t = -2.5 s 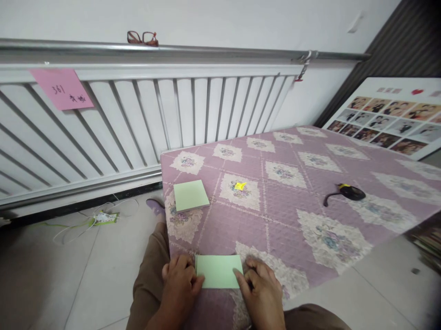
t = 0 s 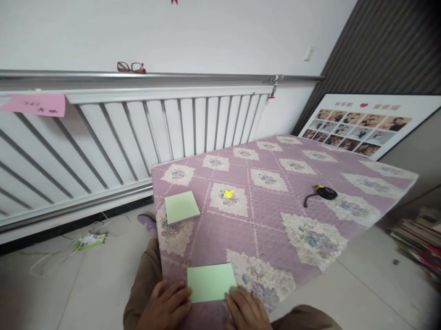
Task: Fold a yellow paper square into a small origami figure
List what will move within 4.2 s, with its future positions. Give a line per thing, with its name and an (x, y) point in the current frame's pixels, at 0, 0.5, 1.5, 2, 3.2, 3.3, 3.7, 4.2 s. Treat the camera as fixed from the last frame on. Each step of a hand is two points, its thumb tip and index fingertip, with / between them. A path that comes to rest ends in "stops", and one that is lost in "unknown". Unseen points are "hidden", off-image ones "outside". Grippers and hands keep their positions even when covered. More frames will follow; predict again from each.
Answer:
folded light green paper: (211, 282) (210, 280) (209, 278) (216, 280) (217, 278) stops
left hand: (183, 308)/(191, 305) (183, 304)/(189, 306) (191, 300)/(194, 291) (196, 304)/(204, 303) (191, 293)/(193, 299) (192, 292)/(193, 298) (192, 288)/(192, 293) (193, 286)/(191, 291)
right hand: (233, 318)/(226, 297) (217, 304)/(213, 291) (203, 294)/(201, 289) (216, 293)/(207, 296) (219, 292)/(218, 299) (219, 290)/(219, 298) (216, 285)/(223, 296) (216, 283)/(222, 294)

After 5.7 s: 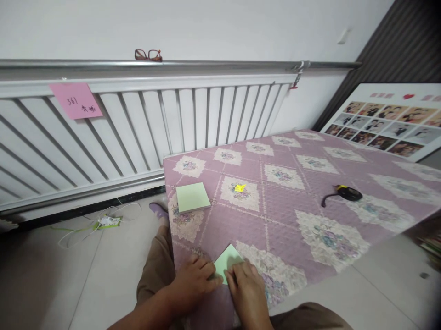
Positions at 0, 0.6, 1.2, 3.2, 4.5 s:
folded light green paper: (228, 262) (228, 267) (226, 268) (211, 283) (216, 269)
left hand: (216, 285)/(222, 279) (212, 290)/(217, 281) (196, 286)/(204, 281) (213, 268)/(213, 270) (198, 279)/(204, 281)
right hand: (229, 270)/(230, 275) (226, 300)/(218, 286) (238, 309)/(231, 291) (233, 279)/(229, 273) (224, 284)/(221, 287)

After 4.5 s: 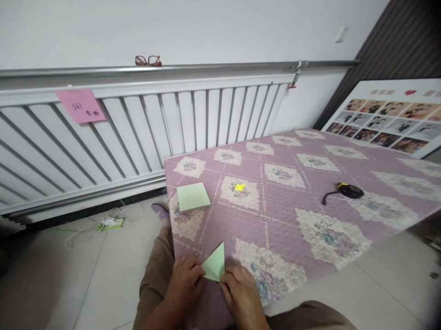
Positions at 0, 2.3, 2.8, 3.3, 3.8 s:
folded light green paper: (216, 265) hidden hidden (228, 243) (228, 243)

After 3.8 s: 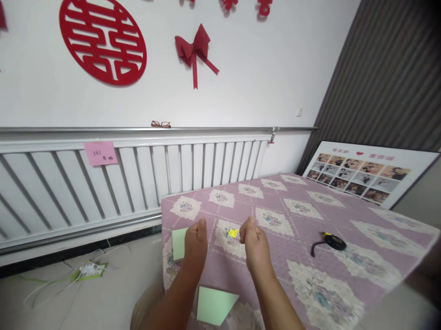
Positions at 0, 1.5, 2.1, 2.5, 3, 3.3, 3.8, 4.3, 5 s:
left hand: (202, 219)/(200, 237) outside/(211, 313) (209, 316)/(208, 318) outside/(211, 308) (206, 314)/(207, 314) (206, 327)/(210, 316) (201, 314)/(205, 316) (203, 313)/(204, 317) (202, 305)/(198, 310)
right hand: (251, 218)/(246, 239) (246, 293)/(243, 298) (222, 322)/(219, 314) (222, 324)/(218, 328) (219, 320)/(216, 319) (223, 319)/(219, 324) (228, 320)/(224, 323) (224, 321)/(223, 323) (220, 310)/(225, 321)

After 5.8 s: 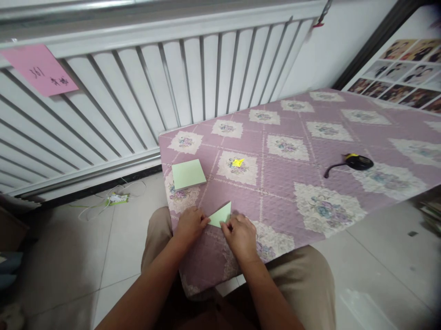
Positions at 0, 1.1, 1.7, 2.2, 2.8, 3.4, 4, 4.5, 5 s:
left hand: (208, 219)/(203, 221) (206, 219)/(202, 219) (213, 231)/(218, 225) (211, 233)/(218, 225) (200, 230)/(207, 225) (196, 230)/(205, 224) (194, 228)/(201, 221) (216, 226)/(214, 220) (218, 223)/(218, 223)
right hand: (224, 222)/(228, 229) (225, 222)/(229, 228) (230, 223)/(229, 222) (222, 240)/(217, 228) (220, 242)/(219, 228) (231, 241)/(228, 231) (225, 226)/(223, 229) (234, 214)/(231, 222) (217, 227)/(218, 229)

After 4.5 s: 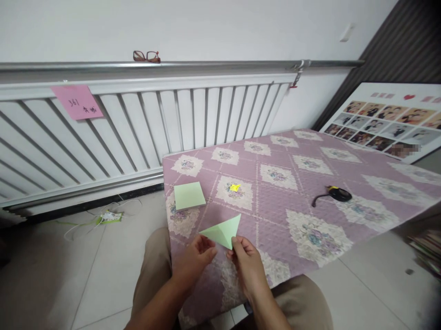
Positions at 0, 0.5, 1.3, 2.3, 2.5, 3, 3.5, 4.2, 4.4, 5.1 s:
folded light green paper: (223, 232) (216, 239) (209, 241) (208, 250) (207, 251) (215, 266) (213, 267) (215, 275) (215, 273) (214, 263)
left hand: (215, 248)/(213, 242) (217, 244)/(217, 244) (211, 245)/(211, 245) (209, 256)/(209, 260) (207, 254)/(205, 256) (206, 254)/(208, 260) (205, 256)/(208, 260) (206, 255)/(210, 261) (207, 256)/(210, 262) (204, 253)/(207, 260)
right hand: (232, 236)/(228, 245) (217, 247)/(217, 250) (205, 254)/(207, 265) (218, 256)/(217, 268) (216, 262)/(213, 263) (222, 266)/(216, 264) (215, 258)/(214, 263) (212, 269)/(215, 264) (212, 268)/(214, 264) (216, 259)/(213, 269)

